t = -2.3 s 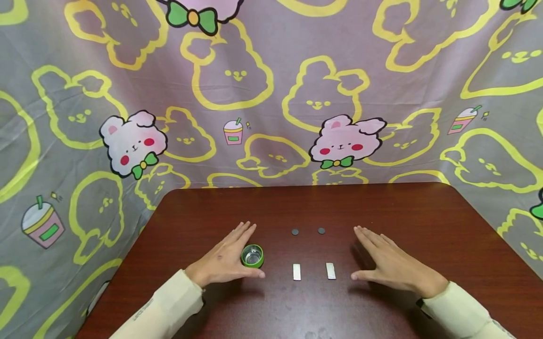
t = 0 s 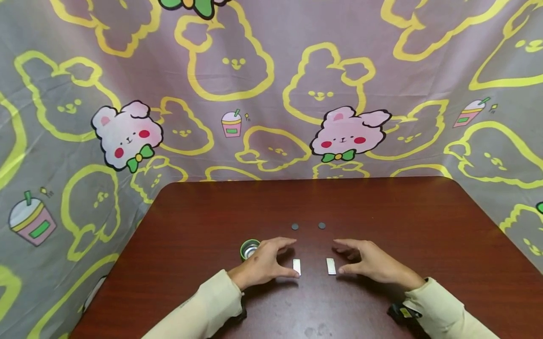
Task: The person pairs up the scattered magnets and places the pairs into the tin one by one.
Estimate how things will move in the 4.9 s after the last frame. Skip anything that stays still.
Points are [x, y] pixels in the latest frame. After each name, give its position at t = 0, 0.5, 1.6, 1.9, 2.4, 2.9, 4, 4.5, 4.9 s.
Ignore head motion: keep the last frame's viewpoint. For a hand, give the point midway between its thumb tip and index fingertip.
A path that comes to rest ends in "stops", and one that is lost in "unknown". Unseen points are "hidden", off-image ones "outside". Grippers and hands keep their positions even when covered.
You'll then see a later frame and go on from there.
rectangular silver magnet: [331, 266] [331, 266] [326, 265] [324, 266] [321, 266] [320, 266] [315, 265] stops
left hand: [298, 259] [299, 264] [304, 265] [306, 264] [308, 264] [309, 265] [303, 259] [295, 255] [283, 250]
right hand: [335, 257] [333, 264] [326, 266] [324, 266] [321, 267] [319, 267] [316, 268] stops

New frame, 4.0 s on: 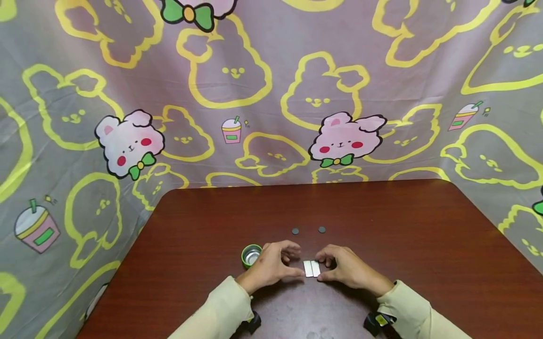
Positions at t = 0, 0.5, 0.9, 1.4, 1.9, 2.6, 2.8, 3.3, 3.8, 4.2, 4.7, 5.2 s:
rectangular silver magnet: [308, 268] [308, 269] [308, 269] [308, 269] [308, 269] [308, 267] [308, 266] [306, 263] [298, 254] [290, 251] [279, 249] [273, 247]
rectangular silver magnet: [316, 268] [316, 268] [315, 268] [315, 269] [316, 268] [316, 268] [315, 267] [314, 262] [305, 252] [297, 250] [287, 248] [281, 247]
left hand: [303, 262] [296, 258] [283, 253] [265, 246] [258, 249] [258, 256] stops
right hand: [316, 271] [314, 271] [313, 270] [313, 271] [313, 271] [315, 268] [314, 267] [311, 260] [304, 252] [297, 248] [285, 246] [279, 244]

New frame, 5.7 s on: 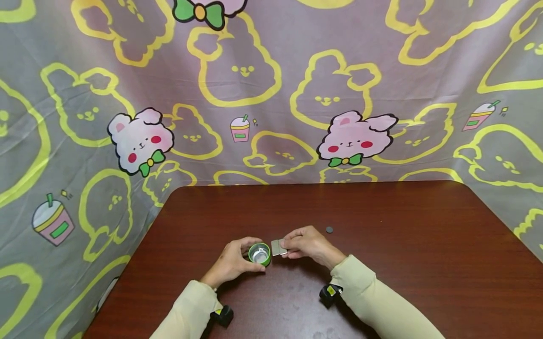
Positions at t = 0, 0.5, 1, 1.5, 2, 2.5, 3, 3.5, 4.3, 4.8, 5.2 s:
rectangular silver magnet: [275, 248] [269, 251] [264, 251] [264, 250] [259, 251] hidden hidden hidden hidden hidden hidden
rectangular silver magnet: [283, 247] [276, 250] [271, 251] [271, 250] [265, 252] hidden hidden hidden hidden hidden hidden
left hand: [264, 256] [264, 257] [264, 257] [264, 257] [264, 256] [264, 256] [268, 249] [281, 239] [298, 233] [301, 231] [302, 229]
right hand: [281, 246] [274, 249] [269, 249] [271, 251] [264, 252] [266, 252] [272, 252] [289, 248] [319, 235] [329, 231] [332, 229]

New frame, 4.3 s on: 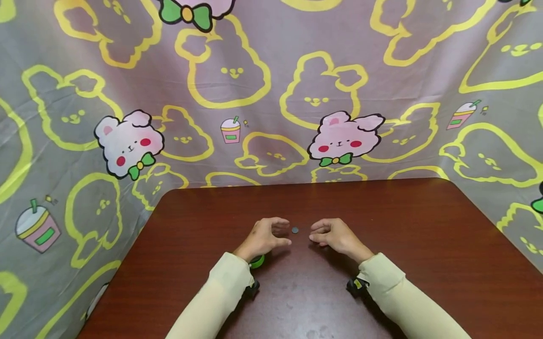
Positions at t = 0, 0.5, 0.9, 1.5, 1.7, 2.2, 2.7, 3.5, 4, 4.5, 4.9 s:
round dark gray magnet: [320, 228] [320, 228] [320, 228] [320, 228] [320, 229] [315, 230] [311, 231] stops
left hand: [290, 233] [294, 231] [294, 229] [296, 229] [296, 229] [298, 229] [300, 231] [301, 231] [296, 230] [283, 227] [269, 231]
right hand: [311, 235] [321, 230] [324, 228] [322, 227] [321, 228] [316, 229] [312, 231] stops

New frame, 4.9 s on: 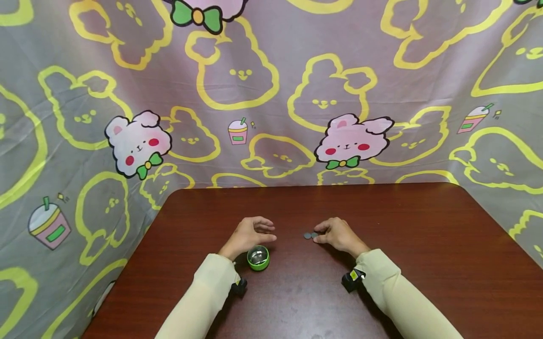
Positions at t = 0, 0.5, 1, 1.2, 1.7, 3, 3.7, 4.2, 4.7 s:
round dark gray magnet: [307, 235] [307, 235] [307, 235] [307, 235] [308, 235] [309, 235] [304, 238] [294, 241] [284, 244]
round dark gray magnet: [314, 234] [313, 234] [314, 235] [315, 234] [314, 231] [312, 232] [308, 234] [298, 238] [287, 241]
left hand: [274, 233] [266, 241] [264, 252] [264, 255] unknown
right hand: [315, 236] [313, 237] [313, 237] [314, 236] [315, 234] [313, 233] [309, 234] [297, 238] [285, 241]

